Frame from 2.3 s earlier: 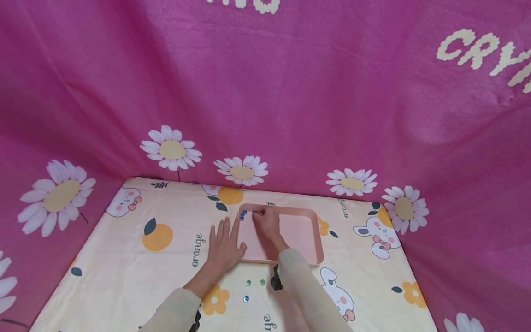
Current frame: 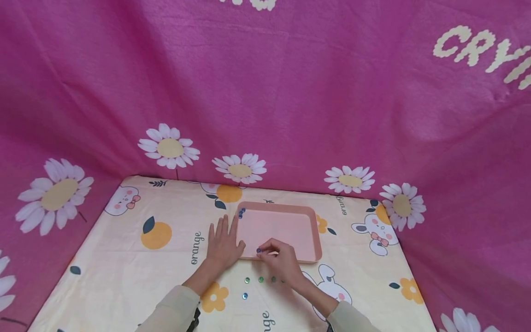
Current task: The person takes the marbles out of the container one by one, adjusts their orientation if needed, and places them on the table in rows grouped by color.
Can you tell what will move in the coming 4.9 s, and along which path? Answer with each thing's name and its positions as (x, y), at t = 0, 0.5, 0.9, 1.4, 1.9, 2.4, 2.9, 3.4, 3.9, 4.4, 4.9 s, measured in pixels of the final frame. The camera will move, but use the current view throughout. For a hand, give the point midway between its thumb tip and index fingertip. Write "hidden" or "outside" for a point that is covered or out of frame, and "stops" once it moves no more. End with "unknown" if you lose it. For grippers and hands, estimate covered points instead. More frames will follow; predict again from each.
blue glass marble: (259, 251) (259, 279) (257, 290) (258, 293) stops
right hand: (261, 248) (264, 276) (259, 286) (260, 290) (261, 291) (261, 290) (259, 284) (261, 241) (254, 223) (249, 222) (247, 218)

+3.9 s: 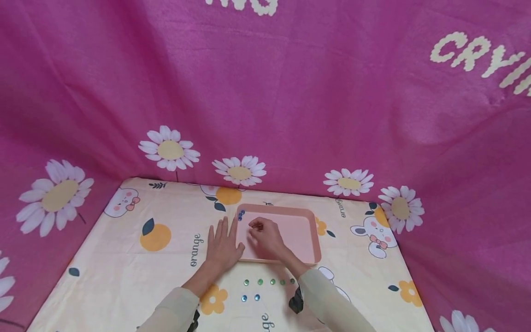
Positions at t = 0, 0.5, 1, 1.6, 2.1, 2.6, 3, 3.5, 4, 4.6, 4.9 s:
blue glass marble: (240, 218) (240, 218) (240, 218) (240, 218) (241, 219) (244, 220) (253, 227) (260, 237) (267, 262) (271, 290) (271, 297)
right hand: (254, 225) (249, 224) (246, 220) (246, 217) (246, 218) (248, 220) (257, 226) (264, 235) (270, 260) (274, 288) (272, 292)

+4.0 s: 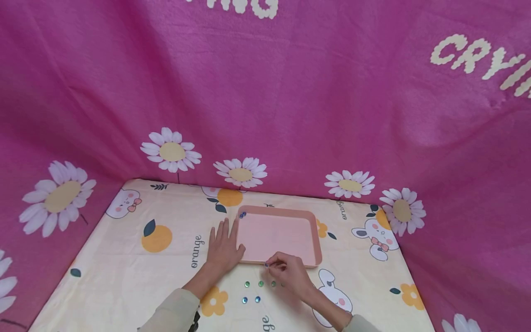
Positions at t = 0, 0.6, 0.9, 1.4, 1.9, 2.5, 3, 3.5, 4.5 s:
blue glass marble: (267, 264) (272, 292) (272, 298) (271, 301) stops
right hand: (270, 262) (274, 289) (273, 294) (273, 296) (274, 298) (274, 298) (272, 279) (266, 240) (254, 222)

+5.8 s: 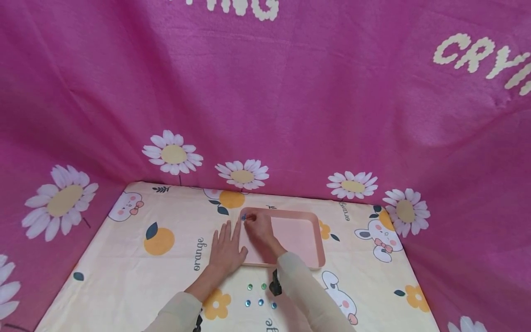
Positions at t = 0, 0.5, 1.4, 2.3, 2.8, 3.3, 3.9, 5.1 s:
blue glass marble: (243, 218) (243, 218) (243, 219) (244, 219) (253, 218) (265, 227) (284, 248) (286, 300)
right hand: (251, 217) (250, 214) (248, 215) (246, 215) (255, 213) (269, 224) (286, 245) (287, 297)

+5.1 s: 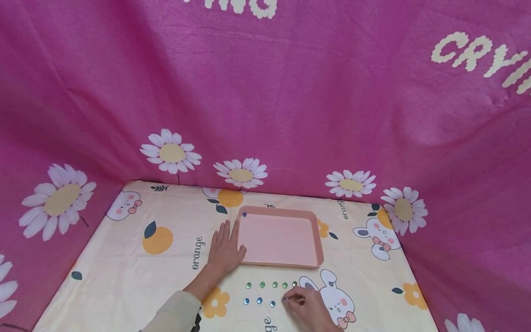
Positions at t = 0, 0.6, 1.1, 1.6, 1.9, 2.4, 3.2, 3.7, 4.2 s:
right hand: (285, 296) (285, 296) (284, 296) (288, 286) (291, 262) (276, 235) (256, 216) (254, 214) (249, 213)

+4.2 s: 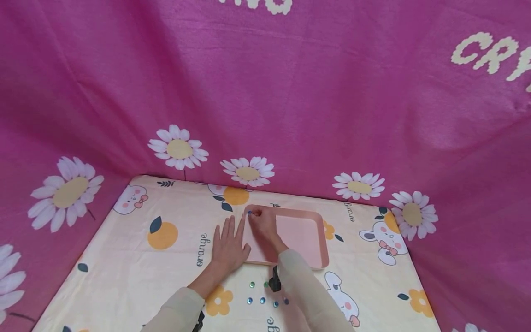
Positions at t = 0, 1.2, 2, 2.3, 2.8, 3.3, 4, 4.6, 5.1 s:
blue glass marble: (250, 213) (253, 217) (272, 238) (283, 249) (294, 267) (297, 285) (297, 300) stops
right hand: (254, 212) (257, 215) (275, 235) (285, 245) (297, 263) (300, 282) (299, 296) stops

